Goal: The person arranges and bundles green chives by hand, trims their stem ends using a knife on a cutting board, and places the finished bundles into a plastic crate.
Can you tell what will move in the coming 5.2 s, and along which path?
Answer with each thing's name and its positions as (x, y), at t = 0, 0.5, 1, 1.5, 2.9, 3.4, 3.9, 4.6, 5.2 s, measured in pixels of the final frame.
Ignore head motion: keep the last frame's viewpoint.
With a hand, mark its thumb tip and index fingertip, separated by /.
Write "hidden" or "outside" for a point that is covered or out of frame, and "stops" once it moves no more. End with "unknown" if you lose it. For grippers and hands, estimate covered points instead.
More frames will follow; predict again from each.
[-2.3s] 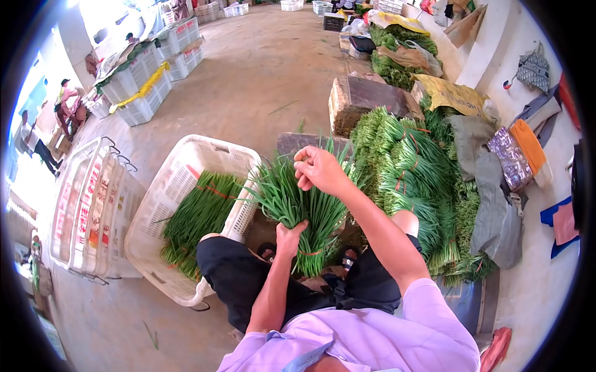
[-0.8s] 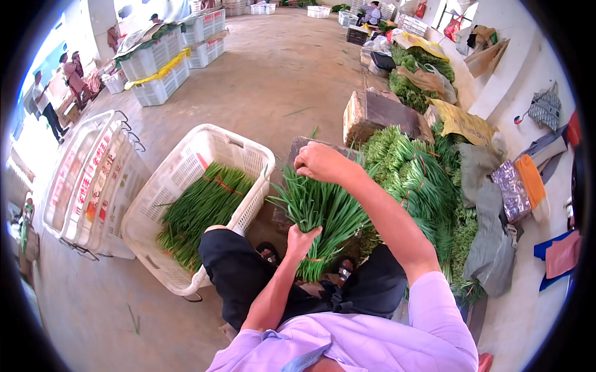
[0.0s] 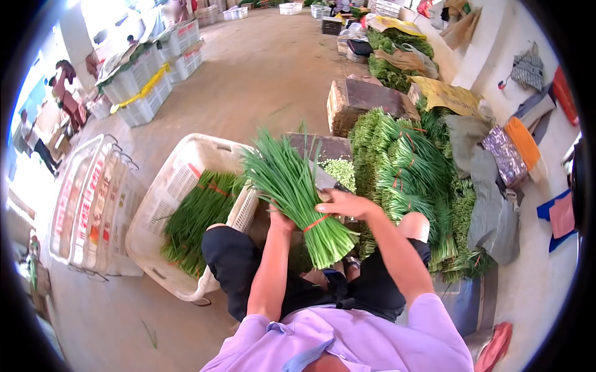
tied bundle of green chives: (296, 197) (289, 194) (289, 186) (282, 189) (312, 161) (266, 147) (171, 182) (180, 221) (180, 219)
left hand: (279, 186)/(296, 179) (287, 190)/(287, 188) (277, 186)/(277, 183) (265, 191)/(275, 184) (278, 203)/(265, 177) (231, 186)/(232, 176) (170, 205)/(157, 183) (170, 242)/(163, 234) (176, 261)/(177, 263)
right hand: (317, 211)/(318, 186) (300, 219)/(299, 197) (305, 179)/(307, 170) (304, 177)/(306, 177) (327, 148)/(294, 165) (264, 137)/(247, 159) (214, 185)/(218, 161) (313, 203)/(313, 200) (331, 210)/(330, 207)

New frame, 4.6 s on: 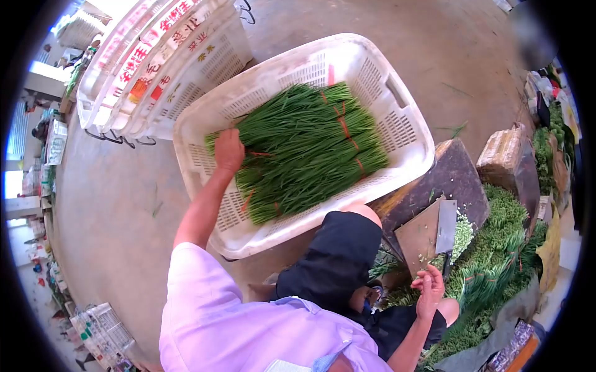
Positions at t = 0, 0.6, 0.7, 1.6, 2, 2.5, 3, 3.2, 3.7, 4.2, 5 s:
tied bundle of green chives: hidden hidden hidden hidden (416, 327) (492, 345) (462, 328) (456, 293) (401, 232) (411, 238) (406, 231)
cleaver with black handle: (446, 231) (446, 231) (446, 231) (446, 231) (446, 231) (446, 231) (448, 233) (448, 234) (470, 234) (460, 266) (441, 253)
left hand: (240, 145)/(237, 130) (234, 166)/(233, 168) (236, 168)/(233, 168) (369, 330)/(390, 314) (361, 319)/(374, 299) (433, 348)/(460, 307) (478, 331)/(499, 281) (468, 293)/(487, 256) (421, 253)/(438, 220) (422, 256)/(447, 225) (423, 248)/(432, 231)
right hand: (426, 275)/(428, 266) (428, 294)/(430, 286) (424, 297)/(426, 289) (436, 320)/(449, 311) (424, 315)/(448, 300) (490, 352)/(507, 337) (454, 346)/(478, 296) (451, 267)/(464, 255) (459, 275)/(463, 267) (446, 301)/(453, 297) (434, 269)/(437, 266)

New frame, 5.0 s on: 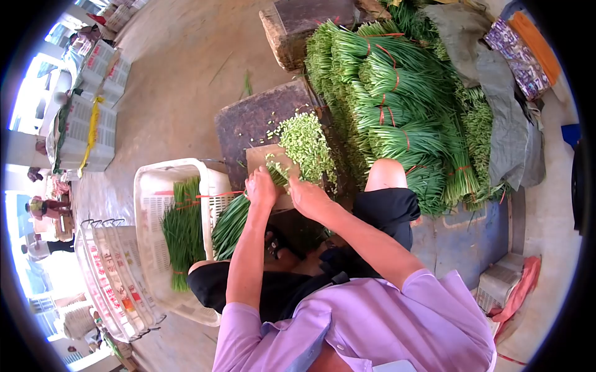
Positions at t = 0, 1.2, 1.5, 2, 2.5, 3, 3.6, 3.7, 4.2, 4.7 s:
tied bundle of green chives: (244, 206) (245, 207) (245, 222) (253, 236) (263, 258) (268, 266) (252, 257) (249, 245) (253, 240) (249, 243)
cleaver with black handle: (282, 175) (291, 158) (294, 171) (291, 179) hidden hidden (288, 179) stops
left hand: (280, 188)/(265, 175) (278, 189)/(258, 173) (271, 187)/(251, 175) (256, 214)/(227, 191) (218, 258)/(202, 212) (212, 274)/(210, 211) (199, 255)/(192, 196) (215, 248)/(196, 198) (259, 238)/(227, 212) (242, 236)/(217, 215)
right hand: (291, 190)/(294, 183) (305, 177)/(304, 165) (265, 197)/(269, 190) (309, 191)/(309, 187) (250, 233)/(247, 221) (232, 219)/(229, 214) (247, 268)/(229, 213) (240, 258)/(231, 203) (233, 194)/(234, 178) (260, 147)/(257, 147)

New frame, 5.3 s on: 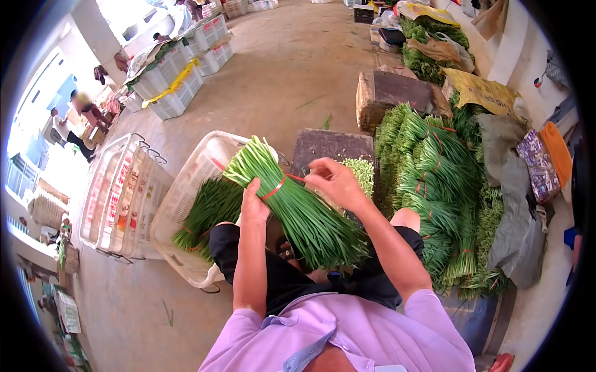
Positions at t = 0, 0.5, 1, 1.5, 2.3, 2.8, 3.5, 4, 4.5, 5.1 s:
tied bundle of green chives: (294, 205) (318, 169) (305, 198) (290, 205) (301, 200) (305, 199) (304, 200) (289, 204) (291, 197) (305, 197)
left hand: (257, 178)/(264, 165) (290, 197)/(303, 195) (262, 188)/(283, 174) (275, 195)/(299, 187) (298, 206)/(299, 197) (303, 209)/(303, 199) (300, 210)/(302, 200) (282, 207)/(285, 198) (293, 213)/(291, 202) (308, 220)/(306, 208)
right hand: (307, 178)/(313, 171) (314, 164)/(331, 143) (336, 220)/(334, 200) (312, 227)/(308, 213) (319, 227)/(328, 204) (316, 191)/(317, 189) (322, 201)/(321, 200) (358, 177)/(355, 180) (314, 193)/(315, 192) (315, 168)/(316, 166)

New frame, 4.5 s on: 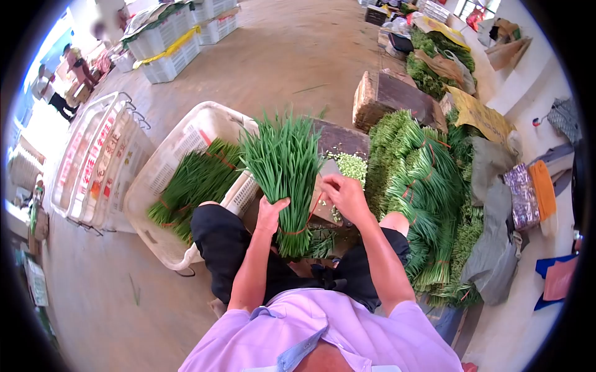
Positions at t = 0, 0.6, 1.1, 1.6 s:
tied bundle of green chives: (288, 184) (302, 186) (309, 194) (316, 198)
left hand: (288, 201)/(286, 189) (302, 210)/(300, 197) (308, 215)/(306, 201) (312, 220)/(311, 207)
right hand: (318, 184)/(317, 182) (325, 159)/(325, 156) (336, 146)/(333, 144) (335, 154)/(333, 154)

